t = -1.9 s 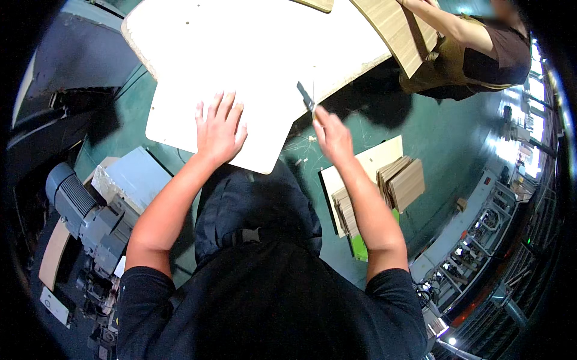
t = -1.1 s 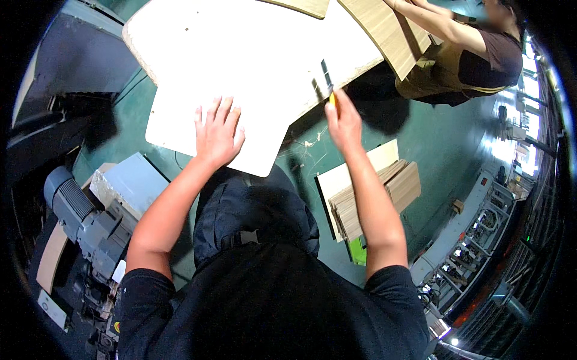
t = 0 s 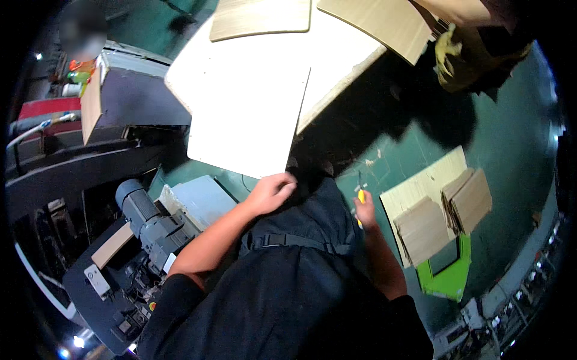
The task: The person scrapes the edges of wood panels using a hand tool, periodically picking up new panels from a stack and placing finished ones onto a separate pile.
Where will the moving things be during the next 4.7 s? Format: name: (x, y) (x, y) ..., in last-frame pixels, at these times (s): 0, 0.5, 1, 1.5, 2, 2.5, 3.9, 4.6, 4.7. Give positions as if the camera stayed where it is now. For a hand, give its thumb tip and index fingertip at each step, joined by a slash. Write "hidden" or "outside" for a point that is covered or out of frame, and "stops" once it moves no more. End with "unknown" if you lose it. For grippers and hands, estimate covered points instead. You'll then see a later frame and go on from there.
yellow utility knife: (362, 195) (368, 194) (379, 171) (404, 184) (406, 218) (389, 204) (381, 209) (382, 214) (383, 215)
wood panel with pale underside: (248, 117) (241, 118) (226, 73) (259, 3) (269, 15) outside stops
left hand: (292, 187)/(293, 181) (217, 169)/(222, 171) (160, 89)/(139, 88) outside outside outside (351, 160)/(341, 155) (358, 173)/(351, 169) (358, 173)/(351, 170)
right hand: (355, 198)/(360, 191) (362, 194)/(367, 187) (372, 174)/(379, 164) (397, 185)/(404, 178) (395, 216)/(401, 212) (386, 203)/(389, 203) (391, 217)/(386, 213) (388, 222)/(386, 219) (389, 222)/(387, 220)

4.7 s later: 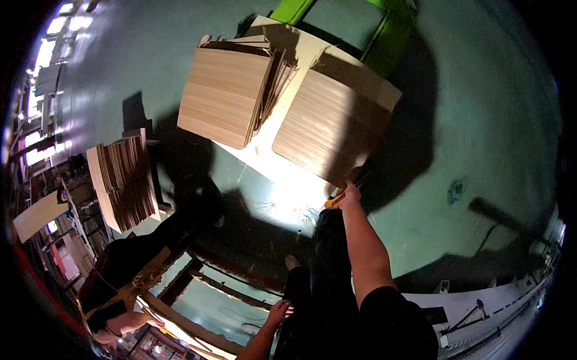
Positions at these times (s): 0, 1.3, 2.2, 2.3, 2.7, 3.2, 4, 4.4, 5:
yellow utility knife: (337, 199) (328, 199) (348, 198) (355, 191) (387, 199) outside outside outside (255, 355)
wood-grain panel: (331, 128) (323, 125) (324, 124) (325, 120) (326, 132) (163, 348) outside outside outside
left hand: (288, 302)/(290, 301) (290, 299)/(293, 298) (294, 295)/(297, 291) (294, 293)/(297, 289) (305, 285)/(310, 277) outside outside outside outside
right hand: (346, 177)/(343, 183) (334, 173)/(332, 181) (352, 173)/(356, 174) (356, 165)/(361, 165) (388, 171)/(396, 169) outside outside outside (261, 359)/(261, 355)

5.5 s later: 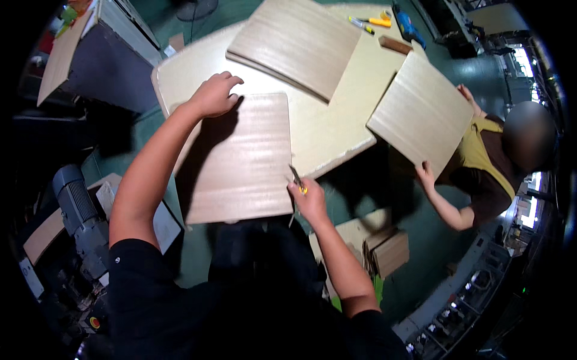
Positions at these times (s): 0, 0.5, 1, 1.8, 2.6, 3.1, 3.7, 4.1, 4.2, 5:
yellow utility knife: (301, 186) (328, 222) (319, 206) (315, 206) (315, 222) (298, 224) (303, 223) (300, 204) (299, 209) (288, 192)
wood-grain panel: (237, 157) (231, 161) (228, 164) (227, 171) (228, 167) (231, 163) (229, 164) (229, 160) (231, 160) (223, 174)
left hand: (233, 103)/(238, 91) (269, 214)/(276, 185) (271, 208)/(276, 178) (271, 207)/(277, 178) (270, 208)/(276, 178) (268, 209)/(274, 180) (272, 215)/(277, 187) (266, 209)/(270, 180) (262, 209)/(267, 180) (248, 228)/(251, 212)
right hand: (290, 185)/(297, 184) (328, 226)/(316, 214) (327, 209)/(311, 202) (322, 211)/(307, 198) (315, 228)/(311, 214) (298, 238)/(297, 222) (302, 235)/(300, 219) (298, 217)/(296, 201) (298, 222)/(296, 206) (289, 204)/(288, 192)

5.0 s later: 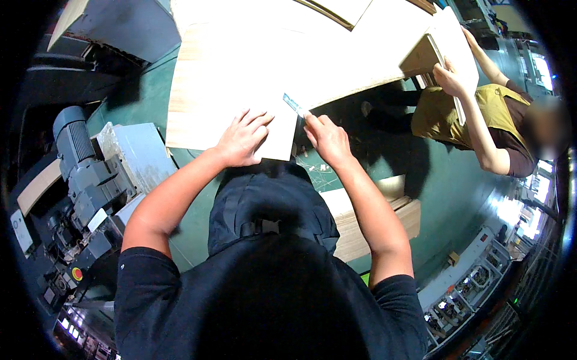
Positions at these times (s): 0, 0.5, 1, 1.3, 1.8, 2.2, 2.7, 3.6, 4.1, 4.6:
yellow utility knife: (307, 116) (300, 144) (316, 102) (319, 129) (318, 111) (313, 126) (299, 161) (303, 128) (308, 130) (330, 121)
left hand: (256, 155)/(262, 135) (240, 170)/(248, 151) (236, 170)/(249, 150) (235, 166)/(250, 144) (271, 155)/(286, 127) (274, 142)/(285, 113) (241, 159)/(262, 137) (245, 169)/(264, 150) (248, 168)/(265, 152) (243, 167)/(264, 151)
right hand: (307, 131)/(306, 116) (298, 159)/(298, 141) (314, 117)/(319, 103) (312, 133)/(325, 121) (305, 110)/(317, 107) (303, 129)/(316, 119) (293, 170)/(302, 149) (294, 147)/(302, 127) (298, 149)/(304, 128) (325, 138)/(323, 116)

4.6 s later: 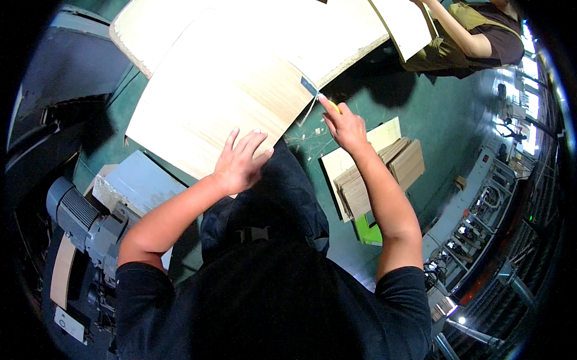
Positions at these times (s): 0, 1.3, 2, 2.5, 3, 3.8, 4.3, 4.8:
yellow utility knife: (325, 101) (315, 114) (299, 148) (305, 135) (302, 85) (302, 119) (295, 148) (303, 128)
wood-grain panel: (219, 99) (220, 84) (214, 93) (212, 91) (214, 90) (226, 83) (228, 92) (227, 100)
left hand: (254, 173)/(270, 152) (269, 131)/(273, 100) (242, 163)/(254, 135) (241, 159)/(251, 138) (240, 163)/(252, 140) (259, 159)/(263, 123) (244, 168)/(262, 138) (246, 165)/(263, 137)
right hand: (324, 118)/(318, 98) (318, 133)/(315, 114) (300, 161)/(294, 144) (307, 150)/(301, 131) (306, 100)/(302, 82) (300, 133)/(303, 112) (294, 162)/(296, 141) (304, 143)/(306, 125)

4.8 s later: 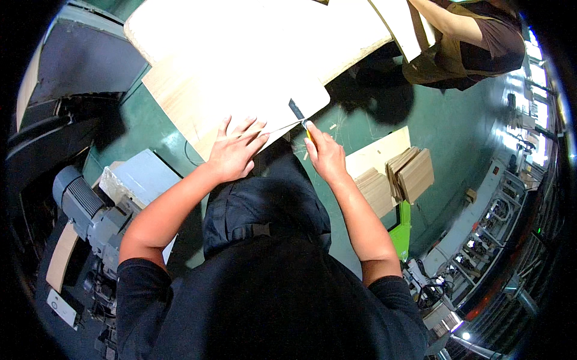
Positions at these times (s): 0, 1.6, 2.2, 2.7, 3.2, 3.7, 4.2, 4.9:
yellow utility knife: (307, 128) (309, 150) (310, 132) (304, 110) (294, 122) (291, 155) (291, 128) (294, 132)
wood-grain panel: (233, 97) (228, 73) (225, 79) (228, 73) (226, 79) (225, 92) stops
left hand: (248, 162)/(265, 135) (193, 145)/(220, 133) (261, 144)/(258, 108) (291, 142)/(273, 98) (279, 147)/(263, 118) (265, 169)/(252, 142) (265, 168)/(252, 145) (243, 181)/(258, 149)
right hand: (307, 142)/(310, 124) (311, 162)/(309, 145) (310, 148)/(304, 132) (306, 125)/(302, 108) (298, 140)/(295, 121) (294, 173)/(290, 154) (296, 145)/(291, 127) (295, 148)/(295, 129)

